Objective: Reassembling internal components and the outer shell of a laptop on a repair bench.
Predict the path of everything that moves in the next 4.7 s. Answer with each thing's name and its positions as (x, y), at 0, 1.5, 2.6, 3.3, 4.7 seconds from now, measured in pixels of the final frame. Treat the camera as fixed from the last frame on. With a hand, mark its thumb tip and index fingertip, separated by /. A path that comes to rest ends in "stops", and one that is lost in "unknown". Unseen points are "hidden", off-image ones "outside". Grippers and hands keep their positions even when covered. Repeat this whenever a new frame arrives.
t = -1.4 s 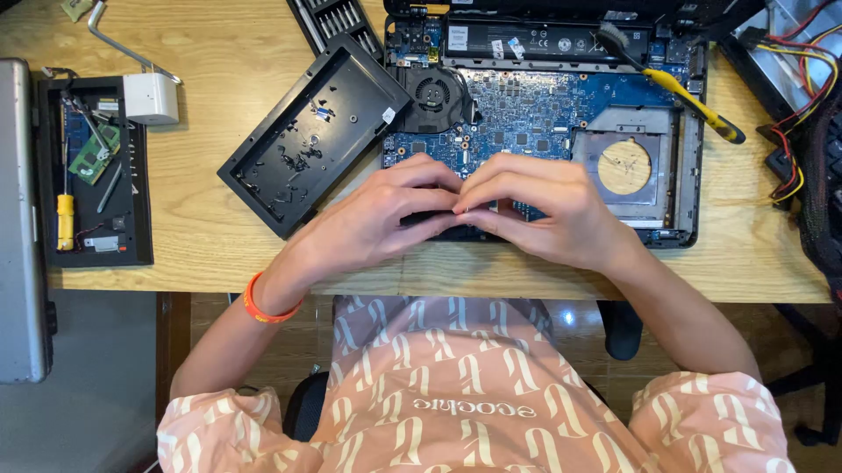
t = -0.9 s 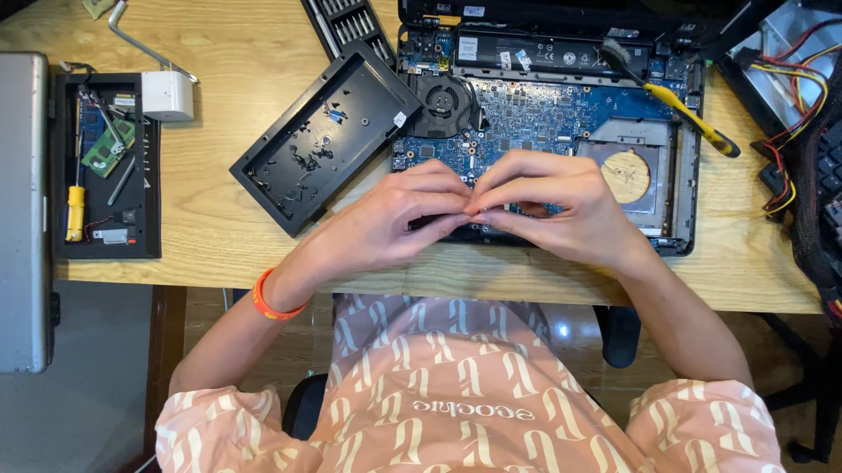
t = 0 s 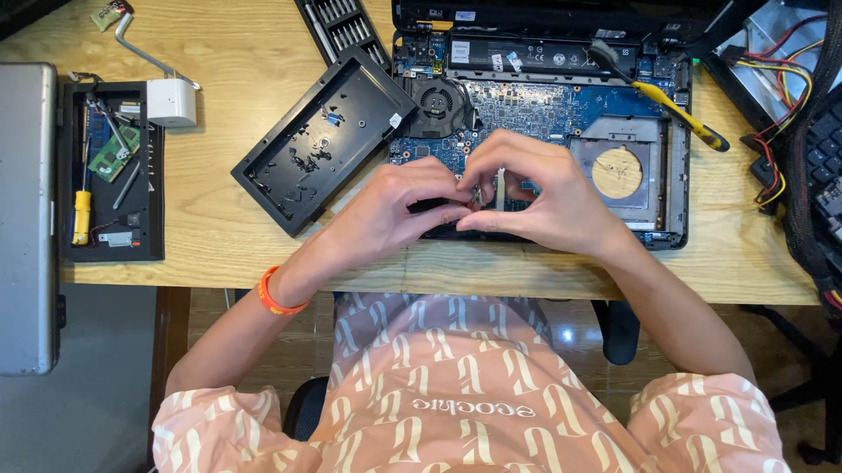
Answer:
red precision screwdriver: (478, 197) (457, 215) (493, 181) (501, 168) (522, 178)
tiny screw: hidden hidden hidden (391, 121) (462, 154)
left hand: (462, 219)/(466, 199) (465, 236)/(468, 209) (346, 105)/(345, 95) (383, 126)/(378, 118) (447, 151)/(465, 143)
right hand: (462, 225)/(466, 189) (469, 226)/(458, 211) (492, 190)/(483, 178) (515, 169)/(509, 156) (552, 191)/(565, 179)

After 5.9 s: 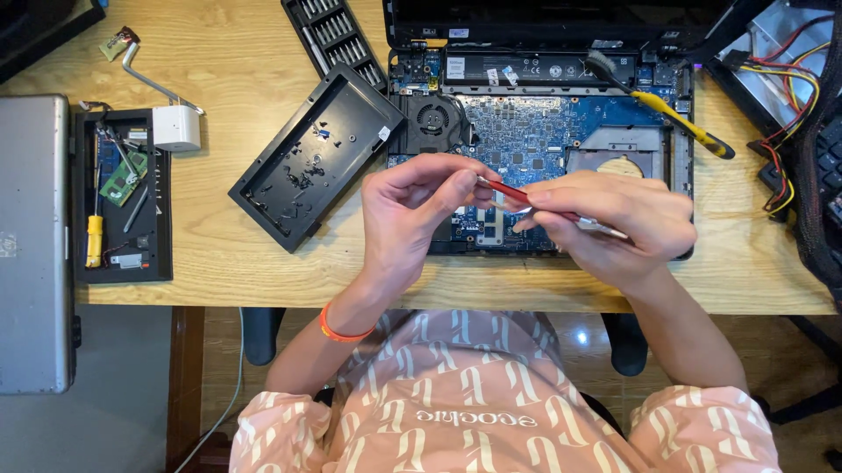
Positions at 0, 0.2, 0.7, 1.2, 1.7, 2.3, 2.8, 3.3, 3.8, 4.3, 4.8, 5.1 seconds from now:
red precision screwdriver: (546, 205) (557, 191) (506, 170) (499, 169) (502, 165) (483, 168) (488, 164) (478, 155) (489, 150) (482, 152) stops
left hand: (462, 174)/(475, 165) (472, 182)/(481, 169) (429, 143)/(440, 120) (423, 157)/(424, 146) (426, 158)/(426, 141) (443, 172)/(449, 150) (497, 174)/(483, 146) (476, 157)/(489, 142) (477, 169)/(482, 149) (478, 167)/(482, 150) (472, 163)/(478, 146) (479, 176)/(488, 138)
right hand: (535, 211)/(545, 191) (549, 194)/(547, 176) (490, 174)/(499, 165) (484, 174)/(491, 165) (487, 168)/(493, 162) (467, 181)/(491, 172) (468, 182)/(501, 170) (477, 180)/(476, 165) (479, 181)/(482, 170) (479, 181)/(482, 169) (472, 181)/(469, 163) (468, 180)/(471, 165)

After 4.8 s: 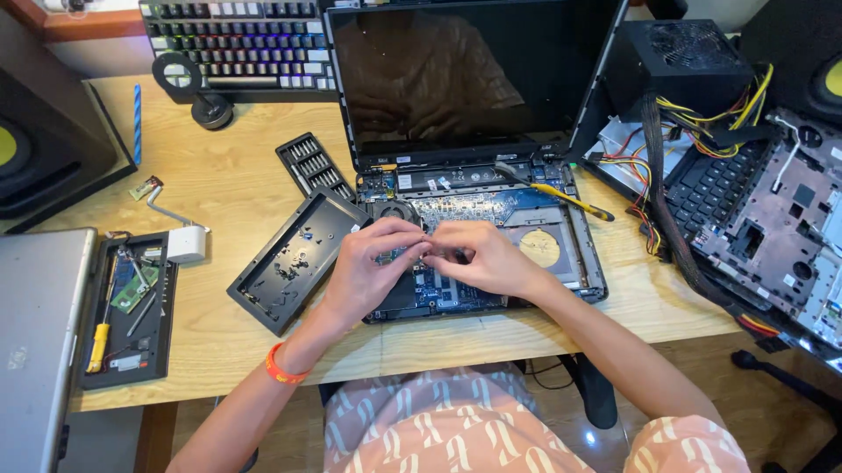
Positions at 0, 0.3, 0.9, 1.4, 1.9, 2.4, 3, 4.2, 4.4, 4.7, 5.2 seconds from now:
red precision screwdriver: (430, 247) (430, 244) (436, 252) (435, 248) (427, 249) (428, 248) (431, 256) (450, 244) stops
left hand: (424, 249)/(427, 237) (431, 258)/(433, 231) (429, 257)/(428, 242) (433, 254)/(430, 241) (424, 265)/(435, 252) (427, 266)/(435, 250) (418, 277)/(424, 262) (423, 269)/(424, 258) (426, 276)/(423, 268) stops
right hand: (428, 264)/(425, 252) (425, 264)/(426, 253) (425, 266)/(442, 253) (425, 266)/(438, 246) (431, 254)/(428, 246) (434, 259)/(424, 244) (429, 250)/(447, 245) (447, 232)/(461, 229) (449, 231)/(462, 228) stops

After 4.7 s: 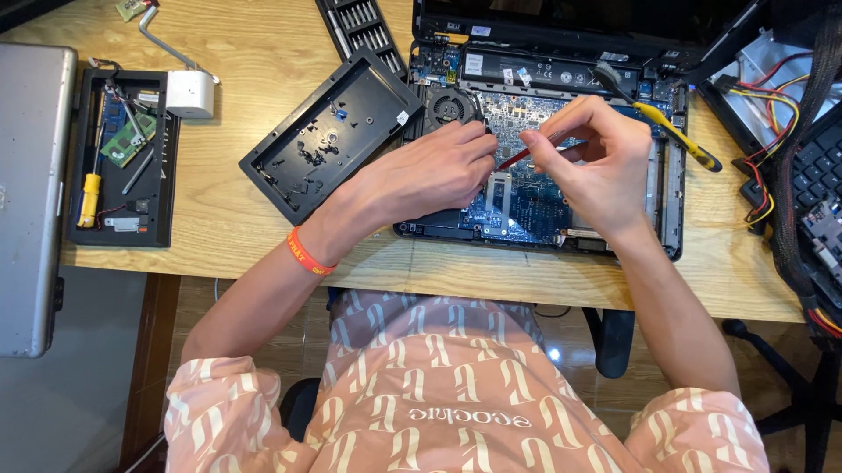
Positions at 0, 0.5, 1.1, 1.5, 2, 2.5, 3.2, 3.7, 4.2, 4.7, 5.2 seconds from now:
red precision screwdriver: (525, 152) (521, 156) (528, 154) (523, 161) (536, 149) (513, 131) (521, 92) (347, 99) (350, 89) (335, 100) (322, 121)
left hand: (478, 182)/(471, 176) (476, 187)/(472, 180) (482, 184)/(475, 173) (483, 183)/(480, 167) (471, 150)/(463, 136) (451, 128)/(457, 110) (385, 101)/(388, 93) (265, 116)/(269, 105) (249, 113)/(254, 108) (243, 117)/(249, 108) (245, 124)/(246, 111)
right hand: (528, 133)/(545, 135) (524, 135)/(539, 136) (530, 134)/(547, 136) (524, 143)/(537, 142) (552, 121)/(557, 123) (503, 135)/(502, 113) (495, 104)/(504, 96) (334, 111)/(345, 105) (349, 102)/(338, 90) (331, 113)/(317, 102) (318, 139)/(305, 126)

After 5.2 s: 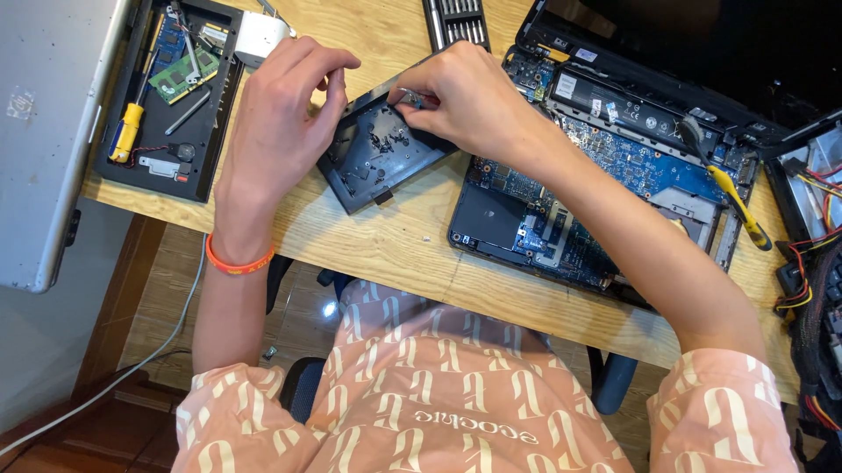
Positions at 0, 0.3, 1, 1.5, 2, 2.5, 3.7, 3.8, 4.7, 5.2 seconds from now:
red precision screwdriver: (414, 96) (409, 93) (426, 122) (415, 127) (417, 121) (402, 134) (626, 224) (650, 234) (696, 266) (665, 246)
left hand: (336, 79)/(345, 66) (336, 79)/(345, 67) (333, 81)/(342, 69) (338, 80)/(344, 73) (336, 84)/(345, 76) (336, 87)/(345, 75) (548, 173)/(554, 157) (563, 161)/(574, 149) (580, 188)/(595, 193) (396, 142)/(391, 133)
right hand: (404, 114)/(394, 97) (401, 108)/(394, 93) (417, 143)/(408, 124) (407, 148)/(401, 130) (406, 143)/(408, 130) (396, 151)/(391, 137) (627, 133)/(562, 157) (724, 151)/(612, 152) (726, 290)/(673, 233) (700, 230)/(651, 218)

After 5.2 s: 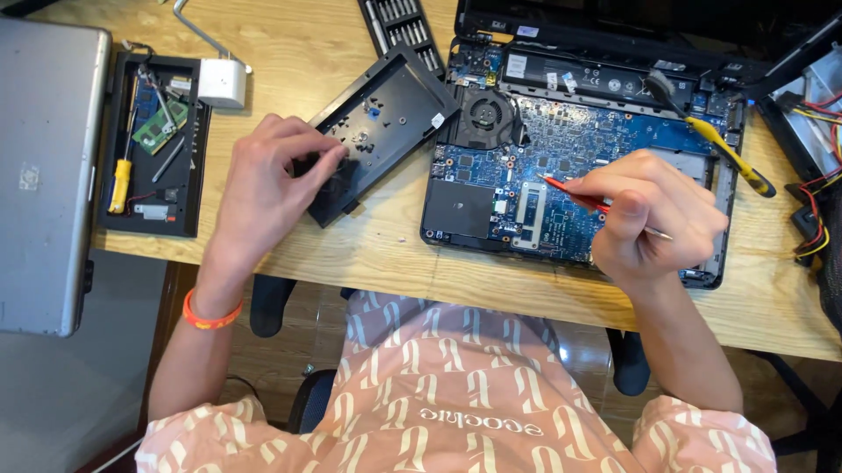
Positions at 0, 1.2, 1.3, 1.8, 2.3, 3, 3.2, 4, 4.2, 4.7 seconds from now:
red precision screwdriver: (605, 208) (586, 215) (587, 214) (561, 221) (540, 246) (543, 242) (542, 239) stops
left hand: (342, 154)/(337, 145) (346, 157)/(345, 141) (348, 160)/(347, 140) (410, 176)/(416, 165) (495, 230)/(507, 185) (379, 157)/(382, 140) (345, 161)/(339, 142) (370, 118)/(370, 100) (372, 120)/(364, 109) (372, 106)/(367, 94)
right hand: (626, 185)/(595, 181) (605, 184)/(570, 187) (604, 181)/(568, 187) (555, 199)/(535, 173) (510, 221)/(507, 216) (535, 216)/(523, 230) (532, 210)/(520, 229) (531, 199)/(521, 220) (530, 201)/(520, 222) (536, 198)/(525, 216)

